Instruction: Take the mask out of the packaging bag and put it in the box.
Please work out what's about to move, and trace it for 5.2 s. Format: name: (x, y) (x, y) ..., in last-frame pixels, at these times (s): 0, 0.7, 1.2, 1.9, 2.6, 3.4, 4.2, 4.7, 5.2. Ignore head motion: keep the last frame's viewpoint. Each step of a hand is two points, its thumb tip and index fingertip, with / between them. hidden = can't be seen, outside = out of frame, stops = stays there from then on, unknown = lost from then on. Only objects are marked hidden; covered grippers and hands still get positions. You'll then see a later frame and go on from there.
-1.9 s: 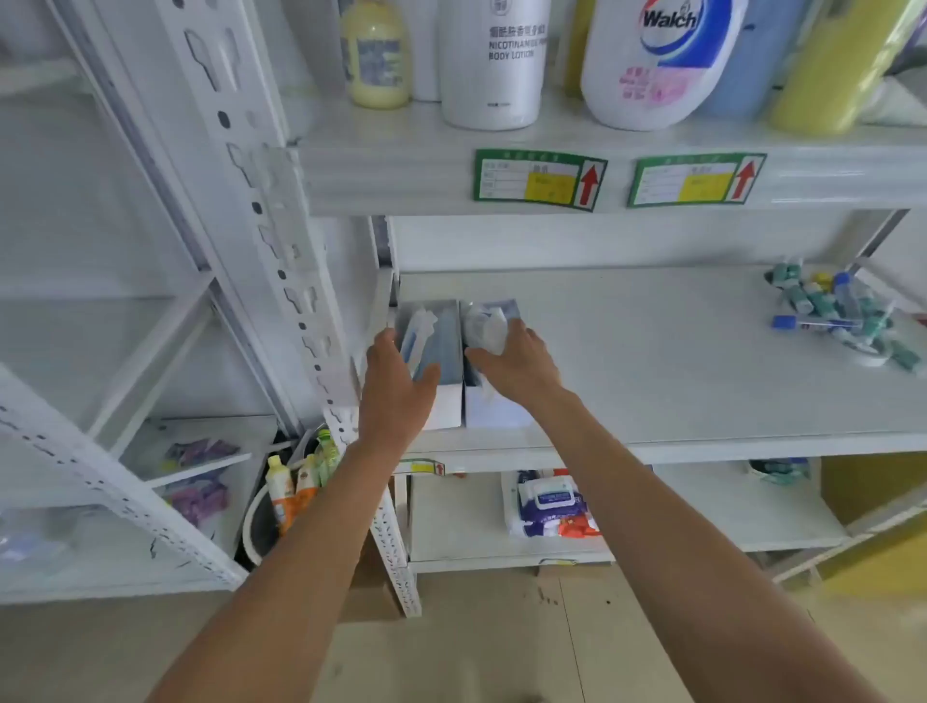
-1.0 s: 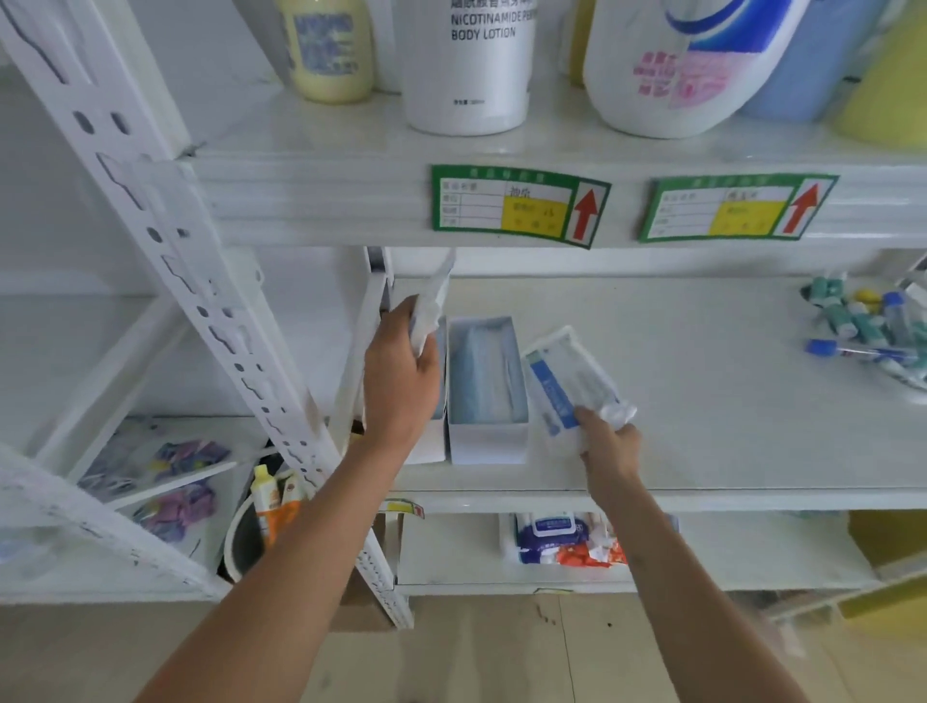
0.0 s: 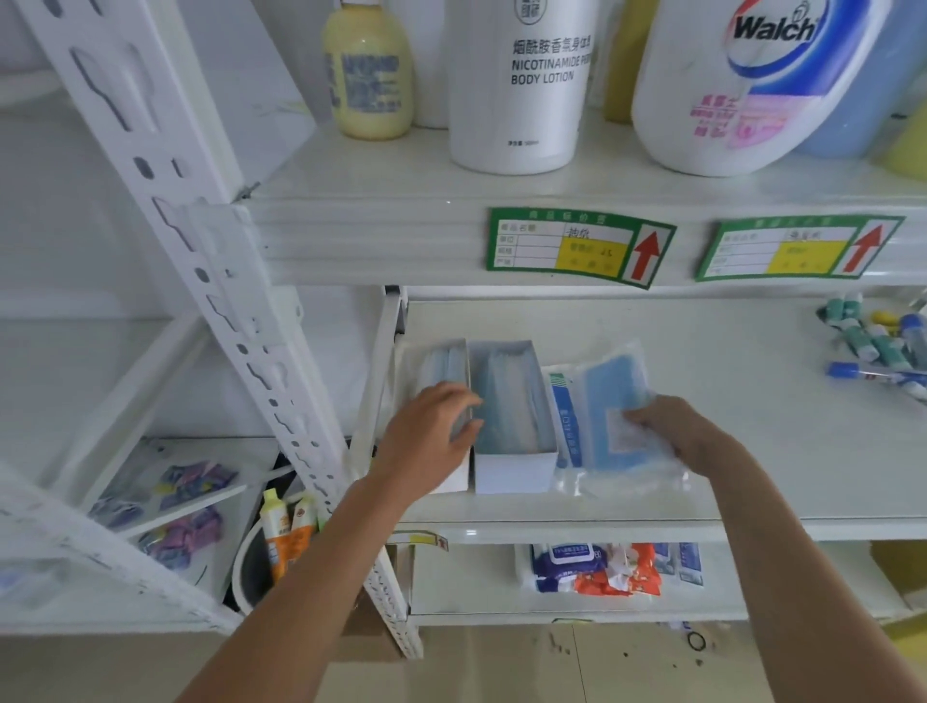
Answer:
clear bag of blue masks: (620, 413) (582, 416) (592, 413) stops
left hand: (476, 421)/(477, 398) (420, 428)/(430, 411) (423, 428)/(426, 409) (410, 441)/(423, 417) (413, 432)/(416, 418) (413, 423)/(411, 434) (411, 419)/(404, 382) (402, 402)/(394, 364) (398, 385)/(386, 340)
right hand: (626, 417)/(626, 420) (600, 414)/(621, 402) (443, 425)/(454, 404) (430, 438)/(422, 411) (436, 434)/(439, 416) (438, 429)/(433, 420) (440, 427)/(437, 403) (515, 434)/(520, 423) (499, 439)/(507, 428)

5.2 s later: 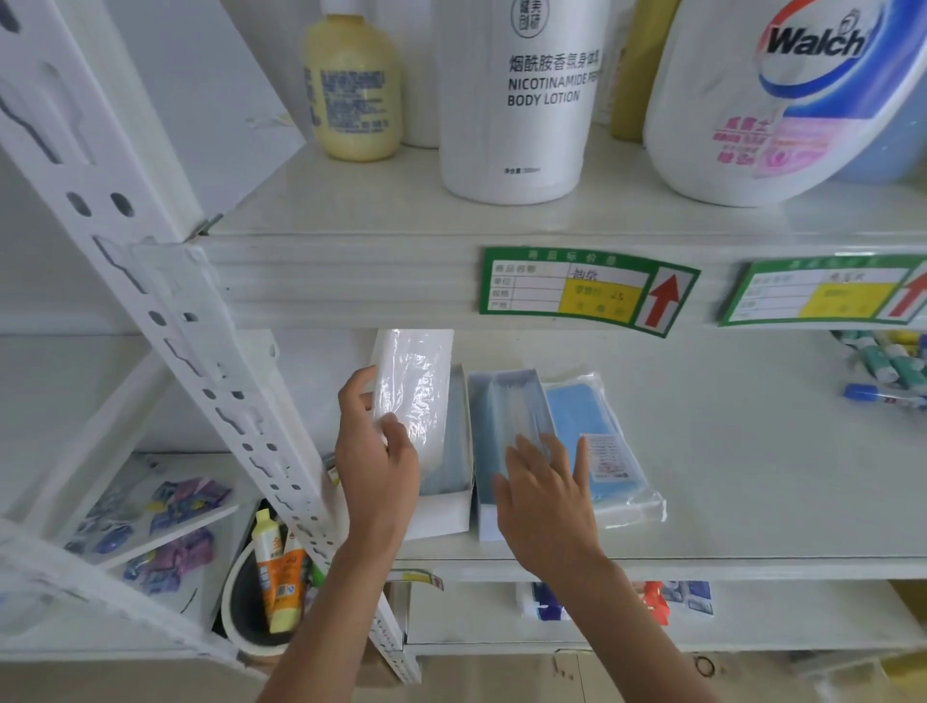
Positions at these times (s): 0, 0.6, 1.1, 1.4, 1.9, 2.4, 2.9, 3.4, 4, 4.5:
bunch of wrapped white masks: (413, 394) (477, 411) (496, 390) (506, 394) (512, 402) (500, 406) stops
left hand: (389, 417)/(376, 370) (437, 421)/(452, 378) (493, 429)/(491, 433) (517, 450)/(509, 379) (542, 473)/(543, 426) (491, 470)/(490, 458) (481, 473)/(483, 453) (486, 468)/(491, 448) (476, 462)/(487, 453) (476, 455)/(481, 454)
right hand: (497, 474)/(506, 459) (525, 446)/(512, 420) (517, 461)/(508, 474) (552, 471)/(530, 471) (531, 433)/(505, 432) (496, 449)/(509, 434) (513, 460)/(513, 431) (515, 457)/(494, 459) (485, 449)/(505, 466) (489, 443)/(503, 466)

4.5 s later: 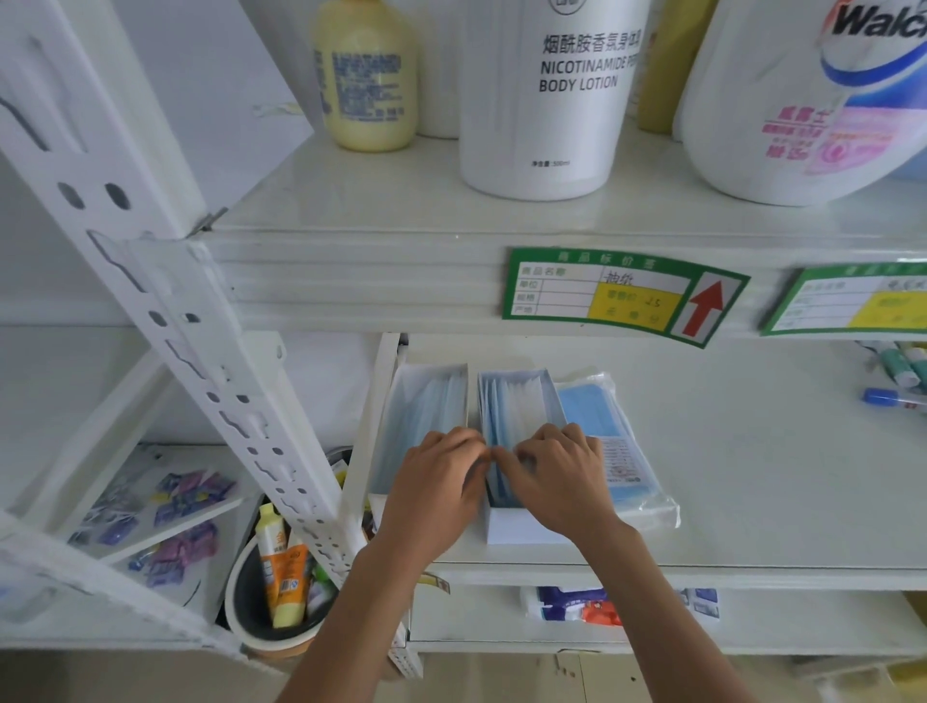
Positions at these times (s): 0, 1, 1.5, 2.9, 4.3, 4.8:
bunch of wrapped blue masks: (495, 419) (494, 414) (416, 408) (414, 409) (403, 412) (402, 409)
left hand: (486, 458)/(490, 457) (486, 465)/(489, 434) (401, 444)/(412, 426) (430, 461)/(434, 430) (452, 474)/(430, 460) (454, 467)/(422, 473)
right hand: (499, 446)/(512, 469) (511, 443)/(515, 450) (423, 445)/(407, 452) (447, 488)/(439, 490) (473, 488)/(464, 490) (476, 485)/(465, 490)

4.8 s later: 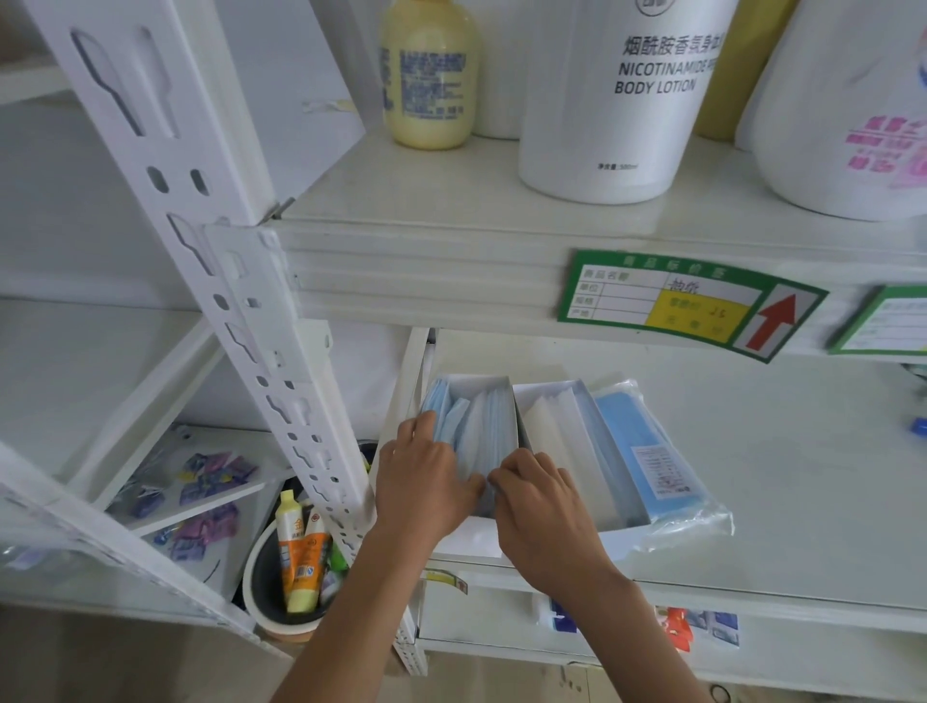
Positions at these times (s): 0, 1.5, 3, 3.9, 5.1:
bunch of wrapped white masks: (474, 432) (470, 406) (534, 407) (556, 419) (550, 417)
left hand: (479, 468)/(447, 471) (462, 440)/(472, 443) (546, 464)/(512, 404) (586, 476)/(562, 411) (558, 510)/(574, 461)
right hand: (501, 487)/(490, 491) (479, 475)/(476, 443) (544, 486)/(532, 438) (589, 503)/(595, 467) (609, 504)/(586, 459)

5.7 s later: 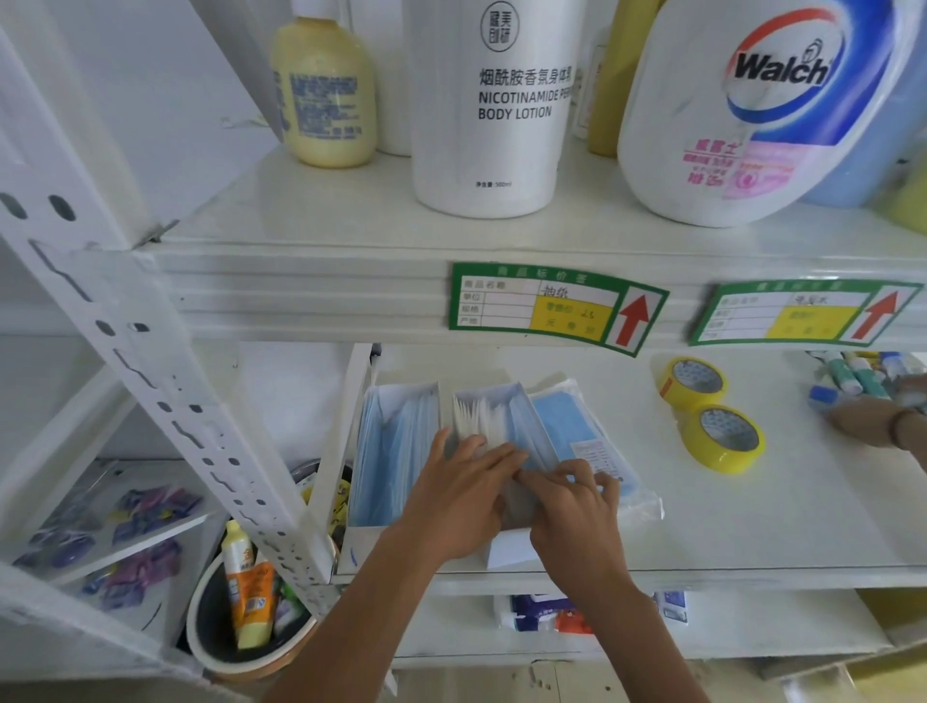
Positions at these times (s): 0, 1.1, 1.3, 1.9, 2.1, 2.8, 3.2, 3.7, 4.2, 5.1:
bunch of wrapped blue masks: (529, 431) (500, 438) (516, 422) (372, 426) (377, 416) (379, 416) (364, 416) (372, 409) (398, 426) (391, 423)
left hand: (500, 493)/(521, 450) (500, 481)/(499, 466) (511, 487)/(507, 434) (362, 501)/(350, 437) (365, 486)/(349, 428) (374, 462)/(365, 431) (362, 464)/(367, 433) (371, 459)/(362, 444) (404, 495)/(399, 433) (399, 494)/(408, 444)
right hand: (550, 520)/(523, 489) (519, 470)/(527, 486) (535, 442)/(551, 462) (389, 433)/(380, 470) (422, 465)/(429, 452) (397, 508)/(415, 469) (376, 460)/(415, 475) (411, 447)/(425, 461) (424, 456)/(423, 469) (423, 451)/(419, 451)

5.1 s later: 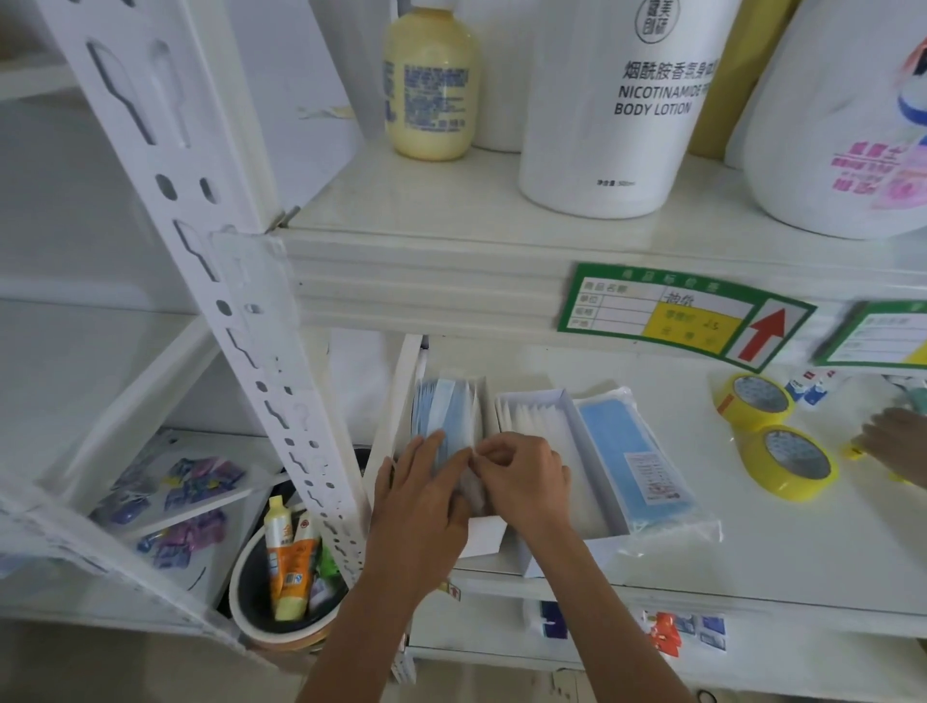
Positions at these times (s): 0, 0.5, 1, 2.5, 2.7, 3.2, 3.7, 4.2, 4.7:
thin bunch of wrapped white masks: (477, 420) (485, 413) (484, 416) (689, 423) (669, 428) (651, 447) (631, 449) (636, 446) (671, 445)
left hand: (452, 489)/(463, 440) (450, 480)/(447, 445) (443, 487)/(446, 450) (462, 482)/(464, 458) (552, 491)/(560, 464) (471, 488)/(483, 450) (502, 478)/(483, 499) (506, 483)/(489, 479) (575, 517)/(574, 494)
right hand: (478, 448)/(474, 448) (490, 455)/(479, 438) (459, 466)/(473, 467) (717, 417)/(722, 415) (703, 432)/(710, 426) (682, 460)/(688, 448) (662, 467)/(666, 456) (668, 464)/(669, 453) (701, 465)/(705, 455)

